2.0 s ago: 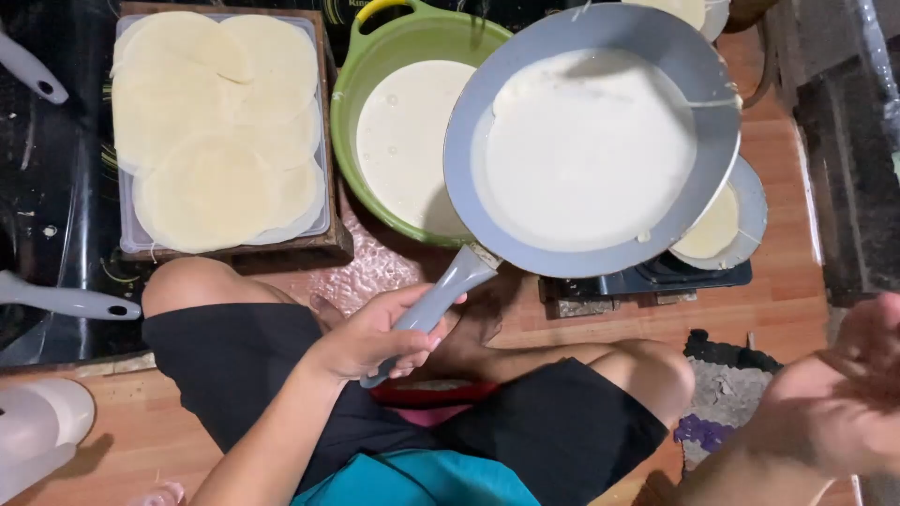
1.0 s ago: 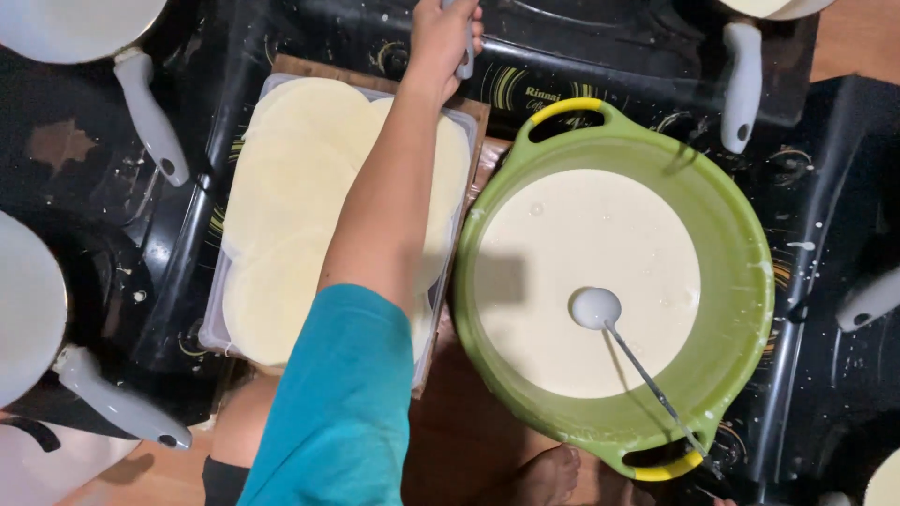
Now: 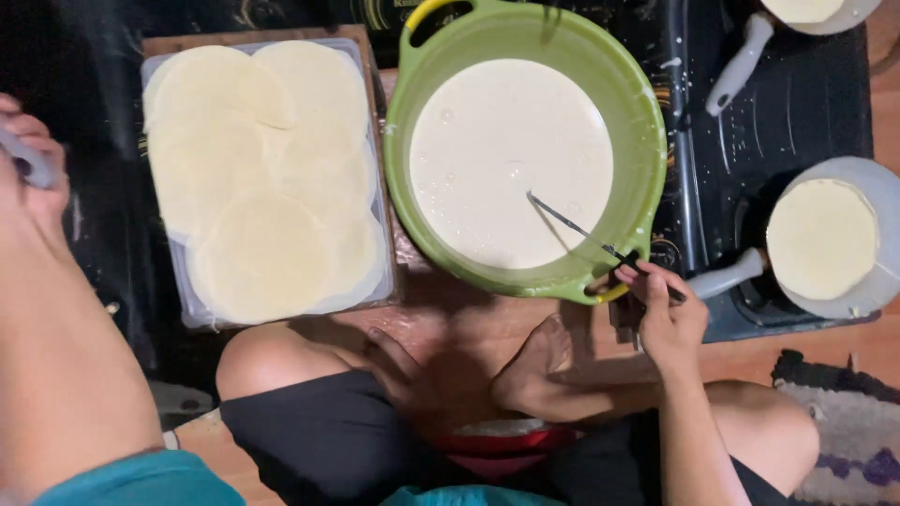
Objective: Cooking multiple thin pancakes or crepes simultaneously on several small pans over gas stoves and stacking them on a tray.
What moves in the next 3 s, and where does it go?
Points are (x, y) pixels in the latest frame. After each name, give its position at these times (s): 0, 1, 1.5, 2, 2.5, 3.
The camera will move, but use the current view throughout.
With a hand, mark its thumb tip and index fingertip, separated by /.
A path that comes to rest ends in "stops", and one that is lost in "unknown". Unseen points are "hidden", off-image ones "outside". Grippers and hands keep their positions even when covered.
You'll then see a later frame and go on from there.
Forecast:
grey frying pan: (22, 155) (493, 215) (459, 210) (453, 203) (580, 266) (688, 251)
long-handled ladle: (591, 239) (678, 293) (648, 277) (643, 283) (732, 321) (875, 395)
left hand: outside/(4, 109) (459, 388)/(435, 366) (447, 414)/(413, 372) (442, 393)/(410, 359) (516, 419)/(516, 390) (529, 451)/(534, 405)
right hand: (657, 280)/(642, 272) (798, 340)/(758, 326) (721, 307)/(696, 298) (741, 316)/(709, 305) (868, 395)/(831, 373) outside

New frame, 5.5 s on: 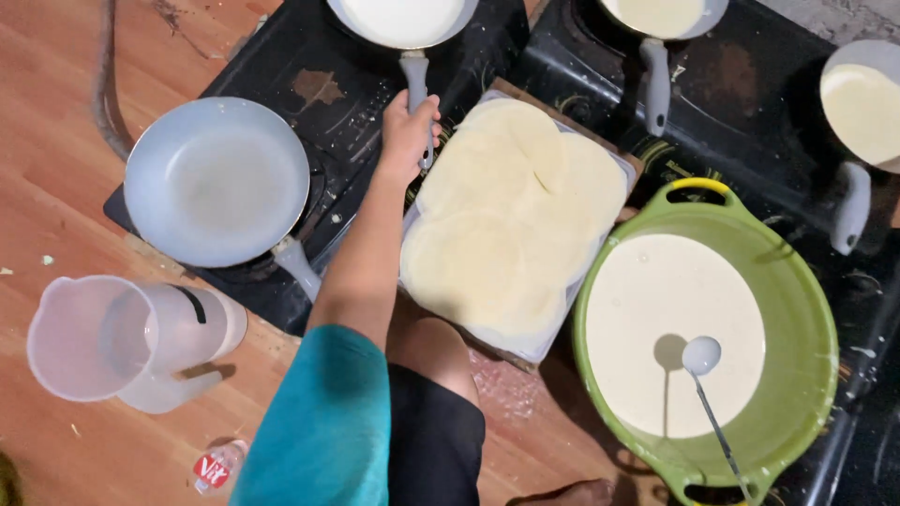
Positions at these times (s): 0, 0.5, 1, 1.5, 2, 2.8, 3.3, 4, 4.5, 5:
grey frying pan: (404, 10) (410, 103) stops
grey frying pan: (217, 181) (217, 181) (253, 221) (278, 346) (587, 214) (756, 394) (848, 413) (701, 408) (803, 474) (830, 500)
long-handled ladle: hidden hidden (726, 396) (760, 433) (762, 440) (888, 499) outside outside outside outside
left hand: (432, 102)/(432, 97) (424, 117)/(406, 110) (308, 283)/(327, 285) (337, 324)/(335, 302) (562, 440)/(558, 385) (650, 481)/(653, 481) outside/(691, 478) (639, 487)/(641, 492) outside outside

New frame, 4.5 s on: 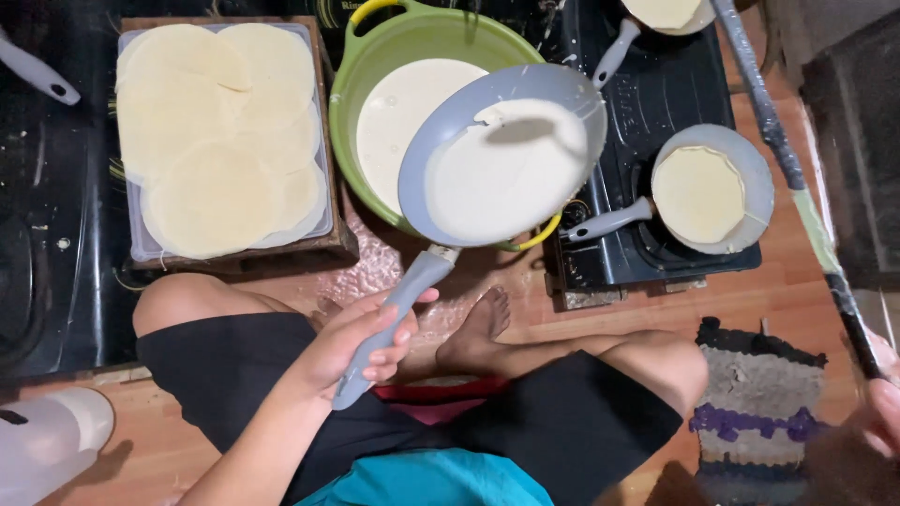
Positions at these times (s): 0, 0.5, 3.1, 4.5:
grey frying pan: (502, 155) (480, 146) outside outside
long-handled ladle: (739, 184) (810, 143) (546, 227) (494, 235)
left hand: (396, 303)/(430, 296) (392, 321)/(398, 318) (52, 306)/(57, 303) (270, 226)/(273, 230)

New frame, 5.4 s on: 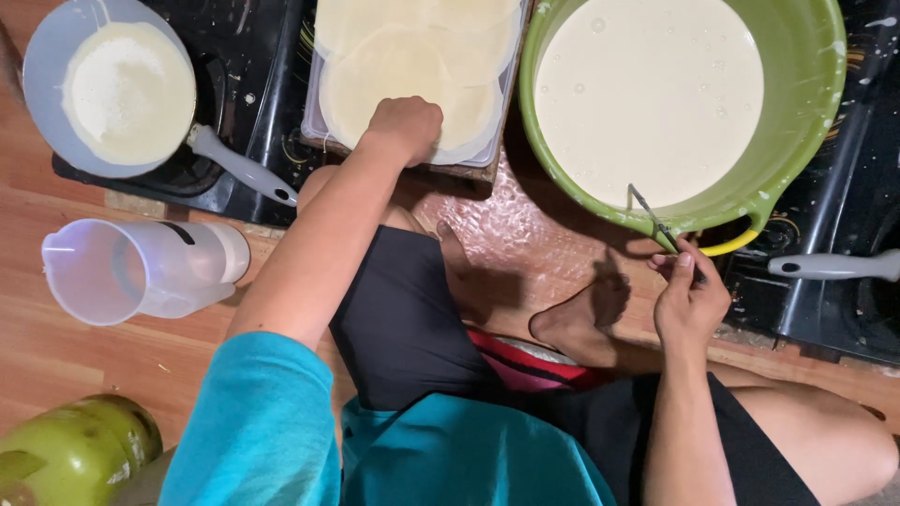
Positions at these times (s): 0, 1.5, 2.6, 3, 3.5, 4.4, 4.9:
long-handled ladle: (655, 221) (655, 219) (657, 220) (660, 223) (658, 223) (670, 237) (681, 187)
left hand: (418, 137)/(421, 142) (387, 110)/(385, 96) (418, 141)/(413, 136) (421, 120)/(409, 120) (425, 108)/(422, 101) (436, 118)/(430, 111) (452, 102)/(445, 95)
right hand: (693, 256)/(680, 238) (687, 257)/(680, 245) (686, 255)/(678, 243) (678, 257)/(676, 243) (647, 261)/(651, 241) (681, 264)/(677, 248) (682, 192)/(676, 199)

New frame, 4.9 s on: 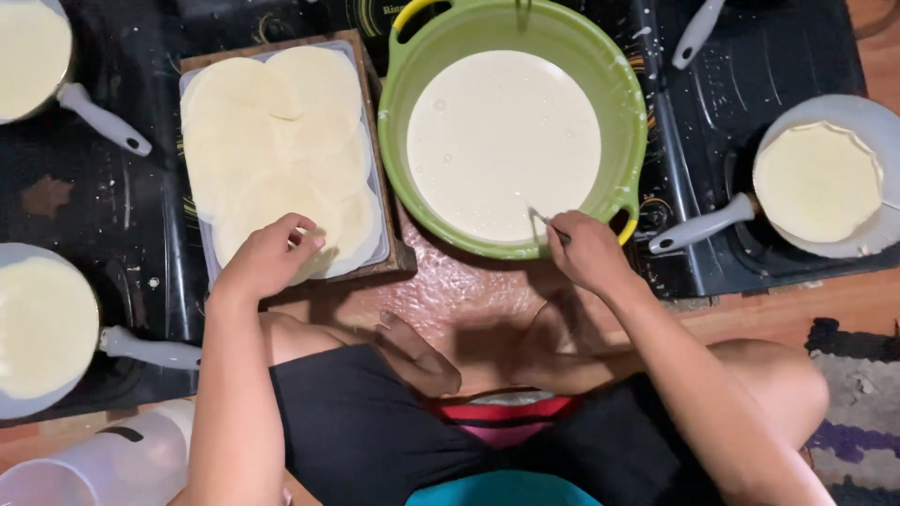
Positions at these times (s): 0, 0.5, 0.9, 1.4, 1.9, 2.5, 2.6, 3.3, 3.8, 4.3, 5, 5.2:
long-handled ladle: (548, 225) (454, 218) (569, 186) (520, 159) (516, 158) (576, 186) (543, 244) (478, 183) (558, 164) (594, 128) (571, 203) (556, 218)
left hand: (315, 243)/(309, 233) (312, 223)/(307, 210) (312, 210)/(307, 197) (315, 218)/(311, 201) (318, 228)/(314, 209) (315, 234)/(308, 213) (316, 231)/(307, 211) (288, 224)/(288, 212) (318, 257)/(310, 242) (318, 264)/(313, 248) stops
right hand: (550, 231)/(550, 235) (452, 207)/(459, 217) (576, 171)/(569, 182) (522, 159)/(516, 157) (520, 166)/(514, 170) (580, 179)/(570, 186) (562, 227)/(548, 229) (474, 182)/(475, 197) (578, 258)/(571, 253) (633, 298)/(626, 266) (597, 293)/(591, 282) (587, 293)/(583, 284)

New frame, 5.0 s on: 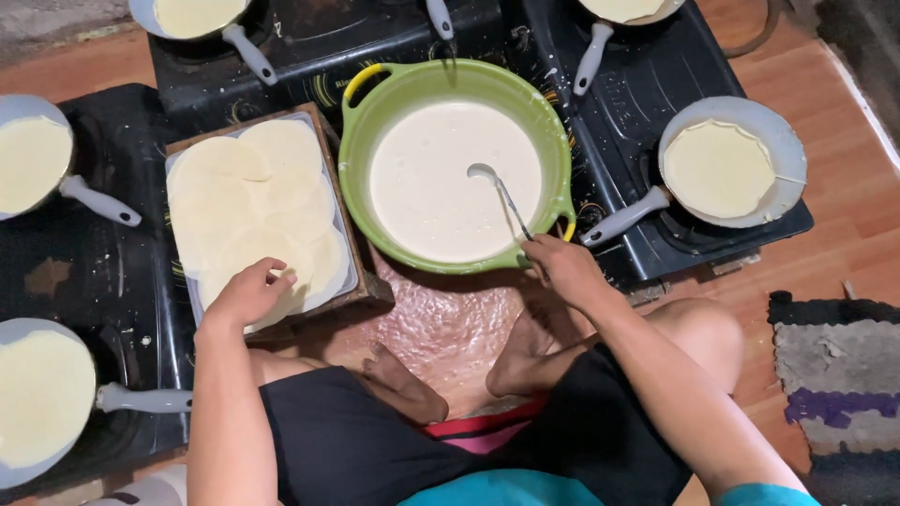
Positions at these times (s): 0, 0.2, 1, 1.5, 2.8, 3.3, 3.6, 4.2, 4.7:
grey frying pan: (733, 160) (733, 160) (733, 160) (733, 160) (733, 136) (447, 121) (385, 101) (464, 69) (721, 136)
long-handled ladle: (512, 208) (505, 226) (513, 254) (508, 249) (504, 242) stops
thin round crepe: (719, 169) (719, 169) (719, 169) (719, 169) (725, 144) (438, 135) (379, 114) (292, 251) (292, 251)
left hand: (289, 277)/(281, 270) (292, 278)/(283, 269) (292, 279)/(283, 269) (292, 276)/(282, 268) (297, 285)/(292, 274) (221, 269)/(230, 266) (179, 267)/(196, 262) (124, 260)/(140, 253) (231, 240)/(237, 240)
right hand: (529, 260)/(523, 254) (525, 268)/(523, 263) (523, 271)/(514, 264) (521, 267)/(517, 260) (664, 225)/(655, 215) (482, 274)/(466, 258) (407, 260)/(402, 239) (437, 254)/(453, 218) (627, 203)/(635, 197)

